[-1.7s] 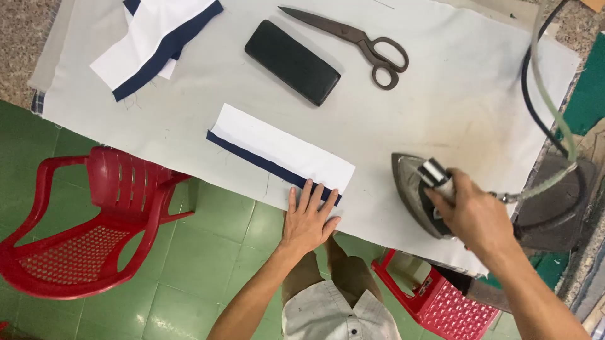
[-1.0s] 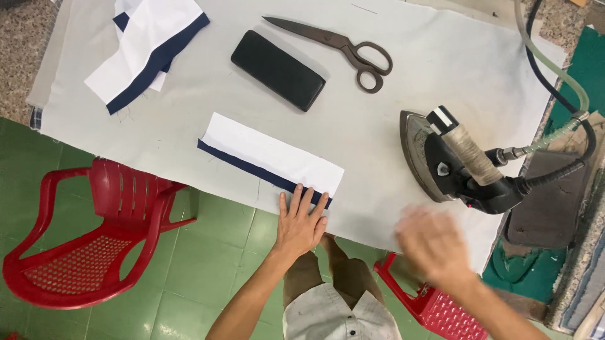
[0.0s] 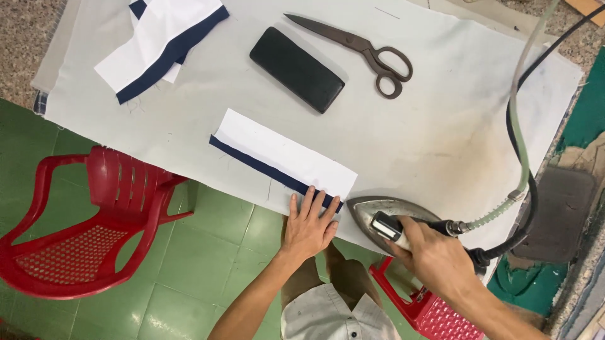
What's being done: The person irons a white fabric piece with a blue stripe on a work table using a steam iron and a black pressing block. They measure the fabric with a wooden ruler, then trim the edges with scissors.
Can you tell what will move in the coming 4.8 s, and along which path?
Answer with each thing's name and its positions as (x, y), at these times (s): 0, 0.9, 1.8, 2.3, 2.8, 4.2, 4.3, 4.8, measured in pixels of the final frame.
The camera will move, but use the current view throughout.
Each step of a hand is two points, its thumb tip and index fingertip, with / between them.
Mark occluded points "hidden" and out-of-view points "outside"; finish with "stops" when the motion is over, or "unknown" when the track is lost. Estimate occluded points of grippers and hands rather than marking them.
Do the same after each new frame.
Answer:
steam iron: (405, 229) (383, 216) (372, 208) (355, 198) (335, 190) (335, 187) (331, 185) (320, 183)
flat white fabric strip with navy stripe: (284, 161) (282, 158) (282, 158) (279, 152) (261, 152) (259, 146) (257, 146) (248, 143)
left hand: (336, 221)/(338, 197) (320, 212)/(317, 185) (265, 168)/(279, 134) (264, 167)/(278, 136) (193, 117)/(177, 96) (250, 168)/(264, 137) (249, 168)/(263, 137) (234, 156)/(246, 136)
right hand: (392, 243)/(403, 217) (362, 229)/(376, 206) (349, 228)/(365, 199) (334, 213)/(348, 196) (317, 210)/(325, 177) (320, 203)/(332, 189) (315, 199)/(328, 187) (302, 200)/(302, 168)

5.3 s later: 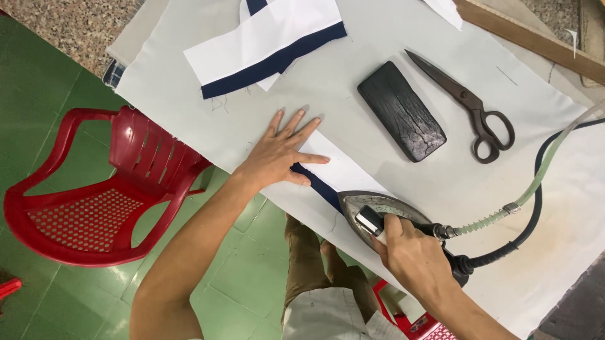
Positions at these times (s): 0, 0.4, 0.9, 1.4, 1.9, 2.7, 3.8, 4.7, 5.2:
steam iron: (395, 227) (386, 220) (383, 218) (367, 203) (359, 196) (350, 182) (346, 191) (302, 157) (291, 148)
flat white fabric strip with navy stripe: (336, 174) (332, 171) (331, 168) (327, 157) (324, 150) (327, 182) stops
black pressing block: (402, 111) (402, 111) (402, 111) (402, 111) (402, 111) (411, 121) (414, 268) (379, 219) (376, 219)
left hand: (308, 182)/(329, 161) (309, 177)/(326, 160) (301, 176)/(320, 154) (302, 170)/(317, 154) (297, 172)/(315, 151) (380, 126)/(421, 108) (425, 288)/(453, 270) (373, 231)/(404, 221) (378, 246)/(403, 217)
right hand: (374, 237)/(392, 226) (360, 228)/(382, 214) (353, 225)/(380, 212) (339, 212)/(359, 192) (334, 206)/(355, 191) (314, 194)/(329, 174) (320, 183)/(338, 172) (279, 155)/(293, 139) (266, 145)/(281, 130)

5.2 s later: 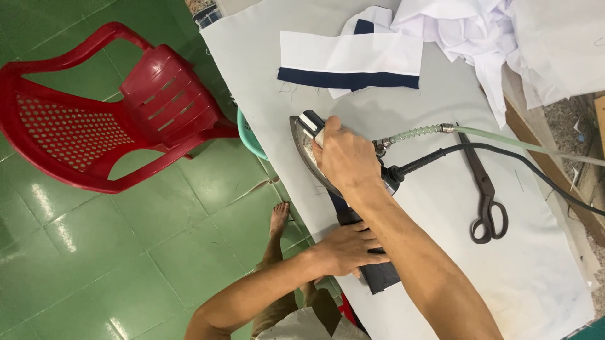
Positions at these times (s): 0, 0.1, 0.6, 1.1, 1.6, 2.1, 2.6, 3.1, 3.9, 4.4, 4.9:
steam iron: (334, 156) (333, 155) (329, 146) (325, 138) (320, 123) (429, 198) (378, 247) (390, 280) (393, 287) (390, 287) (390, 281)
black pressing block: (369, 251) (368, 251) (370, 249) (370, 248) (369, 247) (331, 167) (314, 139) (337, 178) (325, 147) stops
left hand: (359, 276)/(394, 259) (360, 278)/(392, 259) (361, 280)/(393, 256) (361, 273)/(394, 255) (371, 245)/(394, 250) (318, 184)/(356, 176) (302, 157)/(344, 148) (322, 196)/(363, 194) (309, 169)/(351, 162) (309, 170)/(351, 155) (312, 167)/(352, 154)
right hand: (314, 143)/(333, 137) (312, 141)/(332, 135) (307, 132)/(330, 124) (304, 124)/(325, 115) (295, 109)/(317, 102) (416, 197)/(451, 185) (354, 243)/(374, 226) (372, 270)/(390, 271) (374, 280)/(394, 277) (370, 279)/(390, 277) (372, 278)/(388, 266)

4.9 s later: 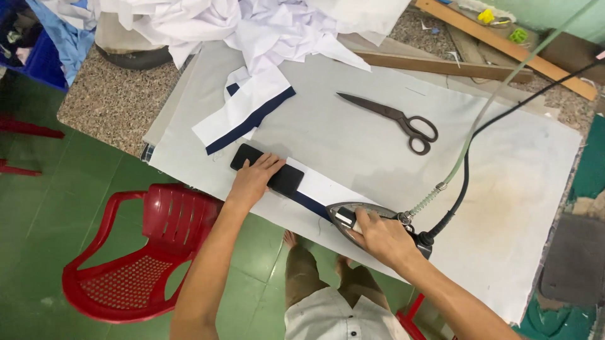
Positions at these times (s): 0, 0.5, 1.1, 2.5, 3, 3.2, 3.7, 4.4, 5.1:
steam iron: (373, 227) (358, 218) (419, 254) (494, 221) stops
flat white fabric strip with navy stripe: (321, 192) (321, 192) (321, 192) (321, 192) (330, 203) (324, 201) (334, 184) (338, 156) (359, 188)
black pressing block: (268, 170) (247, 157) (326, 209) (333, 169) (320, 105) stops
white fabric piece with navy stripe: (244, 111) (244, 111) (244, 111) (244, 111) (244, 111) (244, 111) (244, 111) (250, 112) (330, 151)
twisted white fabric piece with navy stripe: (233, 86) (233, 86) (233, 86) (233, 86) (233, 86) (233, 86) (233, 86) (233, 86) (246, 109)
left hand: (265, 190)/(284, 163) (248, 173)/(261, 144) (326, 225)/(347, 200) (336, 186)/(356, 158) (313, 136)/(302, 113) (307, 162)/(304, 146) (299, 154)/(295, 151) (257, 100)/(249, 99) (229, 109)/(224, 109)
right hand: (352, 233)/(361, 216) (337, 223)/(346, 211) (404, 264)/(410, 248) (397, 247)/(411, 232) (357, 244)/(370, 220) (369, 222)/(379, 207) (377, 187)/(380, 189) (354, 179)/(358, 167) (356, 192)/(360, 181)

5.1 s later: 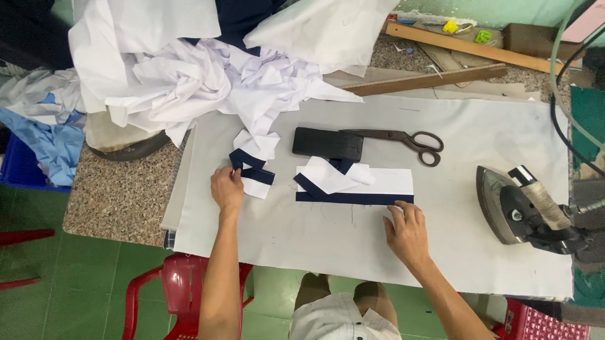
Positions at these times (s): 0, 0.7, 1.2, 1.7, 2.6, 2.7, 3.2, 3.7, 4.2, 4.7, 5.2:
steam iron: (522, 210) (522, 210) (523, 208) (510, 201) (515, 202) (516, 203) (515, 203) (512, 202) (508, 204) (517, 202) (518, 201)
twisted white fabric piece with navy stripe: (253, 165) (280, 194) (304, 215) stops
wooden ruler: (475, 48) (475, 48) (475, 48) (475, 48) (475, 48) (475, 48) (475, 48) (475, 48) (474, 62) (461, 93) (330, 258)
left hand: (238, 171)/(234, 172) (285, 209)/(281, 200) (355, 188)/(347, 178) (453, 145)/(450, 143) (359, 202)/(356, 200) (361, 198)/(358, 197) (392, 165)/(390, 164) (416, 63)/(417, 57) (403, 60)/(409, 53) (388, 135)/(378, 129) (329, 270)/(286, 268)
right hand: (387, 218)/(389, 207) (405, 269)/(412, 242) (509, 197)/(528, 181) (511, 185)/(533, 185) (514, 188)/(535, 187) (515, 187)/(535, 189) (520, 188)/(537, 191) (521, 186)/(535, 191) (518, 192)/(533, 196) (512, 182)/(545, 176) (419, 281)/(428, 281)

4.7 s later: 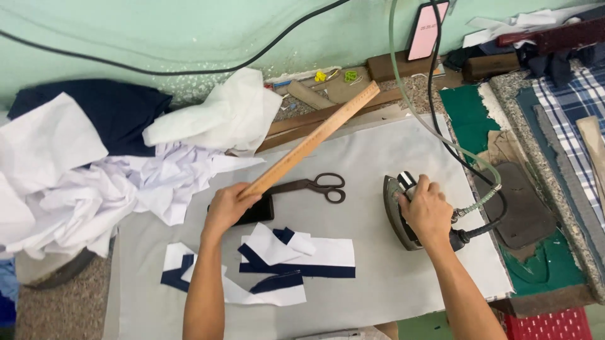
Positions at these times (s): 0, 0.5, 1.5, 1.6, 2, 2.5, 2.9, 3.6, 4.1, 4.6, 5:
wooden ruler: (310, 142) (242, 331) outside outside outside outside outside outside (328, 283) (329, 285) (327, 314)
left hand: (261, 196)/(256, 191) outside (332, 303)/(321, 291) (333, 301)/(321, 290) (333, 300)/(321, 289) (332, 301)/(322, 289) (333, 301)/(322, 288) (333, 301)/(323, 289) (333, 300)/(321, 288) (333, 301)/(322, 289) (332, 305)/(321, 293)
right hand: (399, 198)/(423, 184) (331, 329)/(343, 324) (418, 247)/(435, 223) (418, 247)/(434, 223) (420, 245)/(436, 222) (420, 245)/(436, 223) (421, 245)/(435, 222) (421, 245)/(436, 222) (385, 258)/(397, 232) (367, 264)/(375, 240) (393, 270)/(399, 246)

